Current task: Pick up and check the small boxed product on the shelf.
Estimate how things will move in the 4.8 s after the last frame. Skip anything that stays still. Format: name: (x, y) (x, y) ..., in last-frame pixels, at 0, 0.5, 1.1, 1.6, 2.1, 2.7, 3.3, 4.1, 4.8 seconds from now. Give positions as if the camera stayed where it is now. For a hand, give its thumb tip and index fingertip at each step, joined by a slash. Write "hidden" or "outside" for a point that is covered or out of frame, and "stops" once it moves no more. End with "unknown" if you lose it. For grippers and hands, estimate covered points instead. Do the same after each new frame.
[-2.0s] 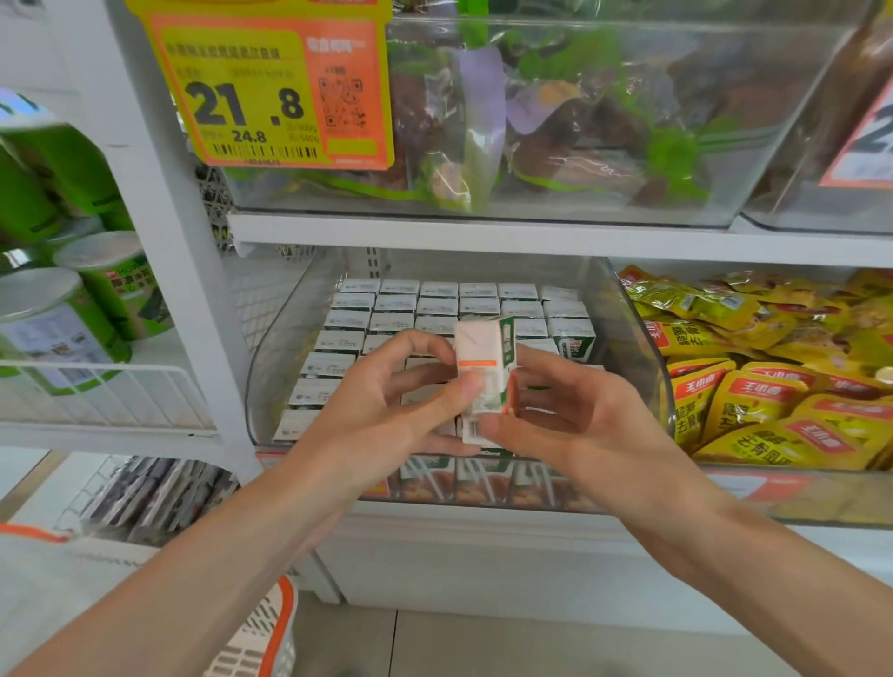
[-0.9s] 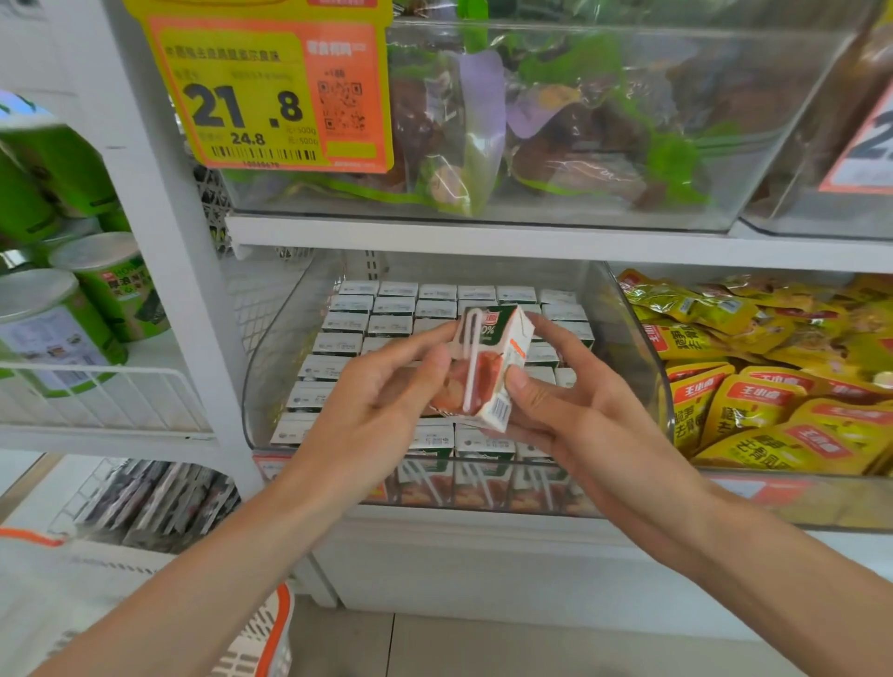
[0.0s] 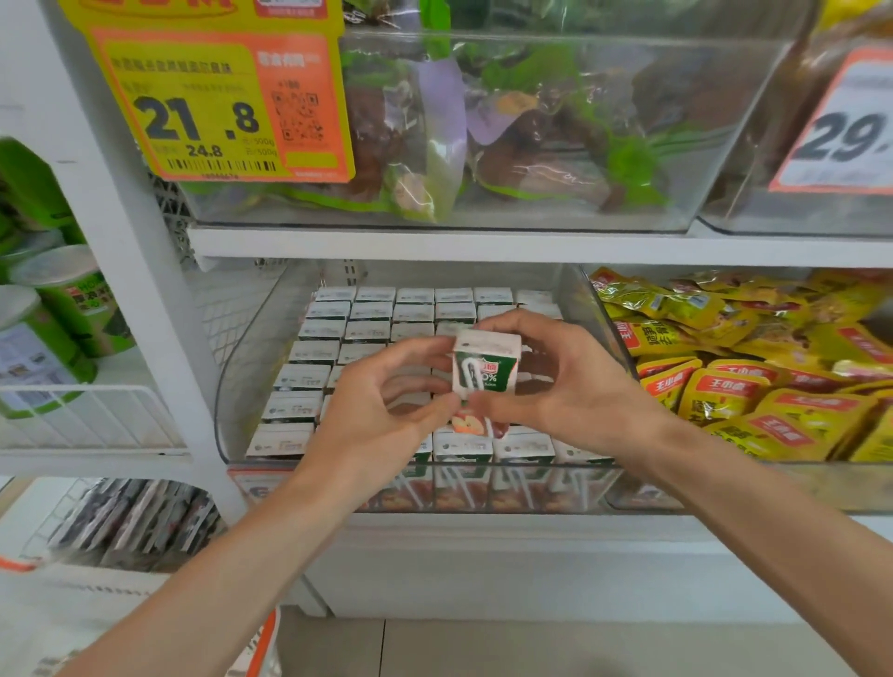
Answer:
small apple juice carton: (484, 377) (549, 319) (557, 331) (547, 345) (544, 351) hidden hidden hidden hidden
small apple juice carton: hidden (505, 353) (505, 353) (505, 353) (505, 353) (503, 354) (500, 331) (437, 376) (449, 367)
left hand: (456, 402)/(461, 340) (450, 401)/(479, 369) (448, 403)/(478, 376) (449, 403)/(477, 376) (442, 403)/(472, 377) (426, 400)/(454, 374) (417, 395)/(444, 362) (418, 358)/(446, 356) (427, 367)/(441, 338)
right hand: (472, 403)/(472, 339) (529, 344)/(523, 288) (546, 348)/(532, 295) (545, 353)/(527, 306) (527, 349)/(517, 331) (495, 356)/(486, 338) (499, 325)/(485, 297) (468, 379)/(468, 370) (485, 373)/(470, 368)

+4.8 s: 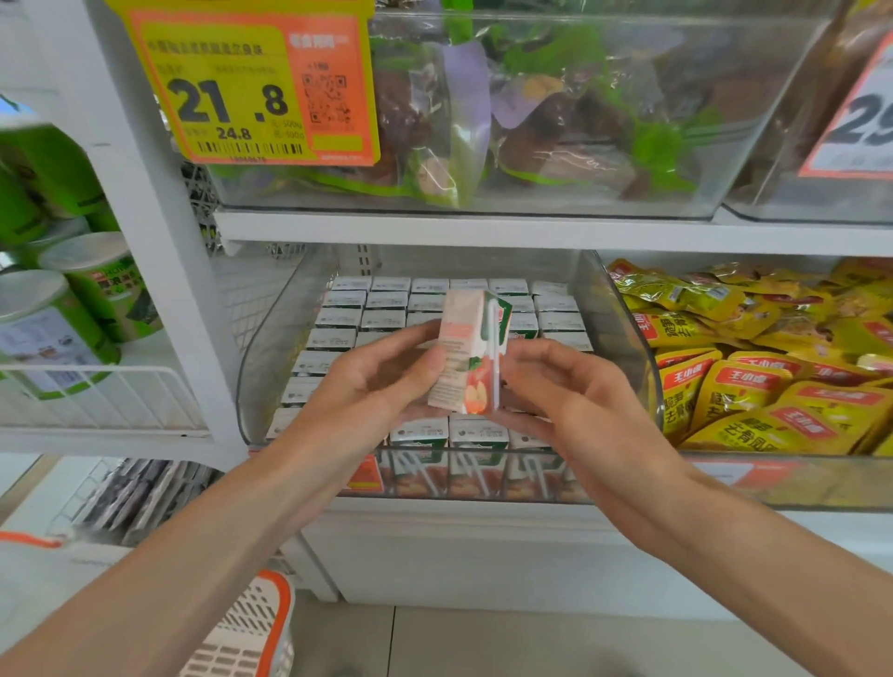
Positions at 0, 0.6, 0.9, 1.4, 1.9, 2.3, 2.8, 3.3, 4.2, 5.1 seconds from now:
small apple juice carton: (469, 353) (470, 356) (471, 360) (472, 357) (475, 367) (465, 348) (473, 353) (484, 342) (530, 306) (516, 345)
left hand: (447, 352)/(460, 324) (448, 362)/(471, 349) (454, 374)/(452, 338) (458, 375)/(452, 320) (470, 407)/(463, 330) (478, 399)/(455, 325) (439, 324)/(473, 310) (482, 376)/(472, 310) (450, 403)/(466, 336) (450, 406)/(467, 390)
right hand: (503, 360)/(488, 356) (490, 361)/(486, 347) (487, 369)/(481, 344) (474, 364)/(471, 343) (482, 421)/(475, 342) (478, 388)/(482, 321) (506, 341)/(481, 342) (500, 324)/(468, 338) (517, 312)/(515, 280) (523, 346)/(511, 340)

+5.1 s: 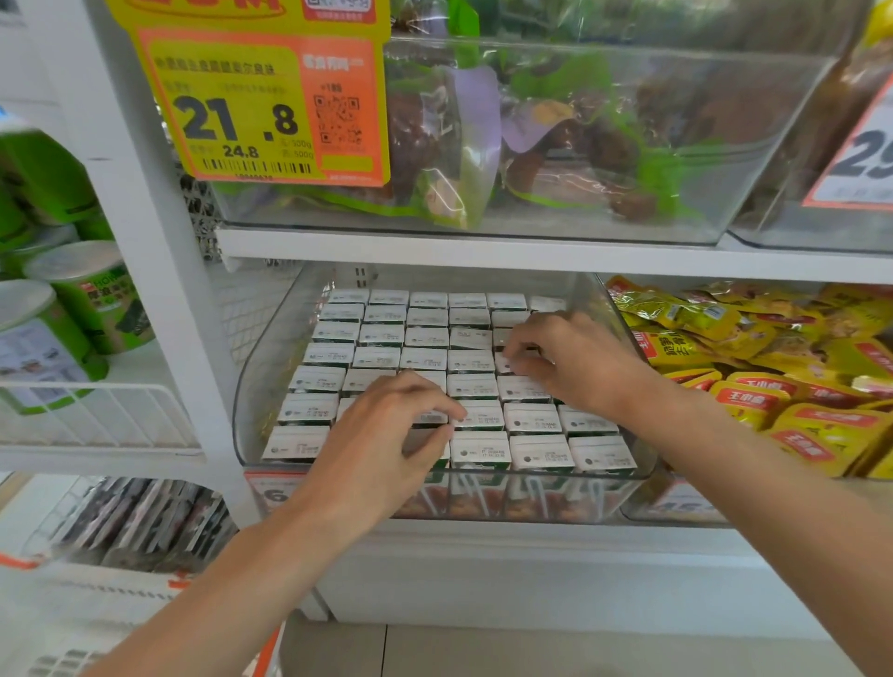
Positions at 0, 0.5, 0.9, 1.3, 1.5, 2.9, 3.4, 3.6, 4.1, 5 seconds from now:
small apple juice carton: (472, 360) (469, 360) (469, 359) (469, 358) (468, 358) (453, 397) (442, 377) (451, 384) (462, 381) (463, 388)
left hand: (451, 425)/(468, 409) (439, 422)/(456, 408) (435, 421)/(454, 407) (435, 419)/(454, 405) (434, 421)/(453, 406) (441, 417)/(459, 349) (436, 373)/(429, 342) (433, 363)/(452, 346) (450, 370)/(462, 333) (455, 401)/(454, 359)
right hand: (523, 363)/(511, 356) (472, 357)/(463, 345) (466, 363)/(457, 341) (466, 363)/(455, 338) (467, 363)/(459, 342) (461, 406)/(451, 359) (473, 403)/(472, 362) (483, 409)/(488, 378) (489, 374)/(456, 378) (487, 366)/(459, 366)

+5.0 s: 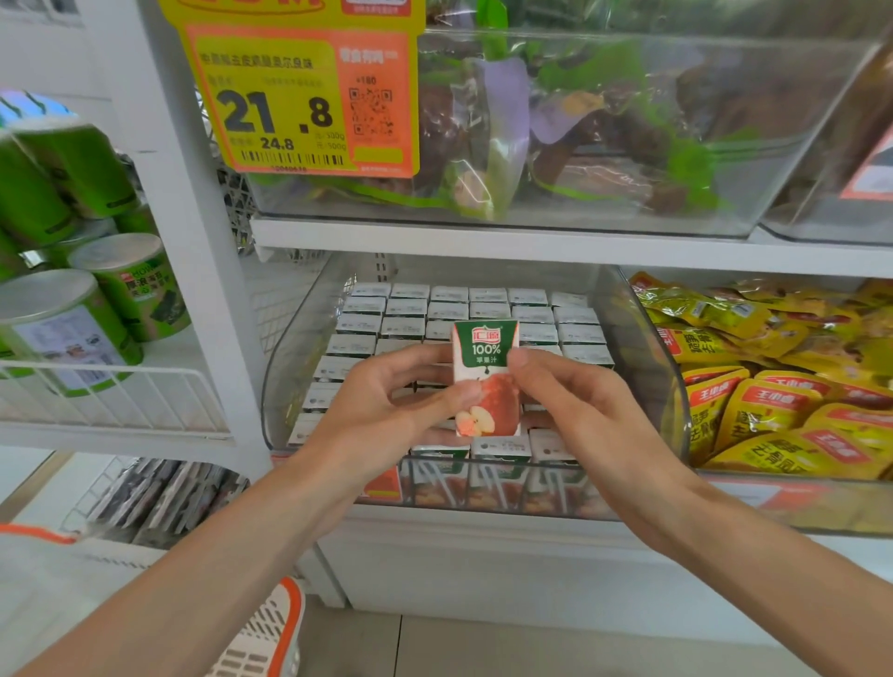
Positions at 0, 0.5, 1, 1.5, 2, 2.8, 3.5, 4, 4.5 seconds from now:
small apple juice carton: (486, 378) (486, 379) (481, 366) (506, 362) (509, 376) (478, 340) (495, 344) hidden hidden
left hand: (477, 391)/(476, 350) (473, 389)/(466, 326) (492, 413)/(481, 334) (474, 354)/(502, 321) (493, 398)/(485, 317) (454, 390)/(454, 322) (434, 404)/(451, 369) (414, 394)/(433, 368) (403, 391)/(423, 364)
right hand: (510, 358)/(481, 358) (499, 381)/(488, 357) (481, 419)/(491, 336) (522, 333)/(489, 362) (509, 344)/(493, 362) (486, 335)/(485, 290) (500, 352)/(486, 324) (444, 347)/(441, 340) (443, 358)/(444, 339)

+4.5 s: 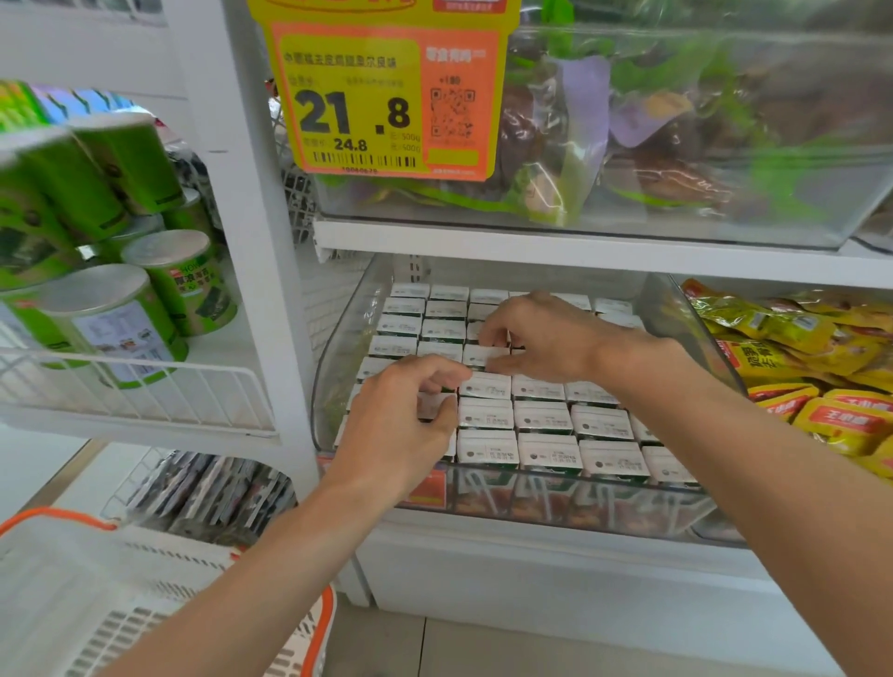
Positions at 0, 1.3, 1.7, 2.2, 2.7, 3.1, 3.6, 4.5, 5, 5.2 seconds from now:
small apple juice carton: (484, 356) (523, 378) (535, 383) (527, 379) (533, 385) (533, 384) (530, 392) (524, 396) (539, 387) (537, 382)
left hand: (450, 396)/(470, 370) (496, 387)/(509, 350) (517, 383)/(531, 360) (503, 380)/(500, 358) (501, 380)/(505, 358) (496, 374)/(501, 357) (525, 378)/(540, 367) (530, 384)/(494, 360) (513, 412)/(514, 356) (514, 408)/(514, 353)
right hand: (486, 363)/(486, 343) (550, 387)/(543, 371) (547, 381)/(538, 356) (556, 376)/(533, 366) (548, 384)/(536, 361) (555, 390)/(554, 373) (535, 397)/(532, 387) (546, 391)/(524, 369) (546, 422)/(553, 369) (547, 415)/(554, 363)

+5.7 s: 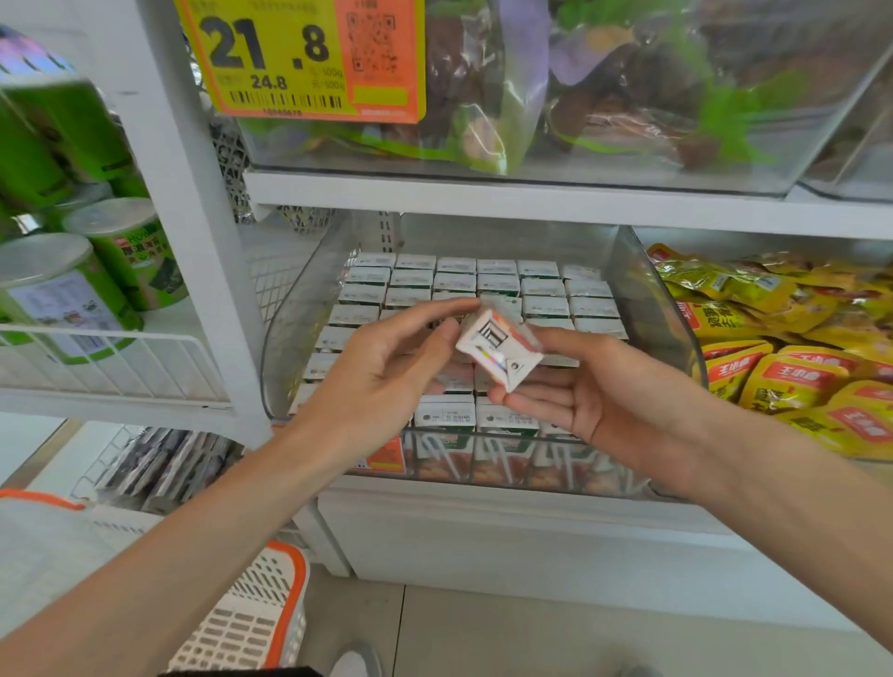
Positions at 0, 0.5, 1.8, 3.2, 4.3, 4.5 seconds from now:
small juice carton with yellow fruit picture: hidden hidden (398, 319) (454, 335) (470, 342) (471, 341)
left hand: (450, 329)/(480, 302) (422, 346)/(453, 306) (393, 377)/(413, 352) (434, 347)/(460, 327) (465, 361)/(466, 314) (465, 354)/(460, 309)
right hand: (516, 338)/(488, 344) (518, 315)/(526, 302) (393, 320)/(398, 303) (490, 339)/(502, 291) (488, 353)/(493, 323) (494, 352)/(494, 334)

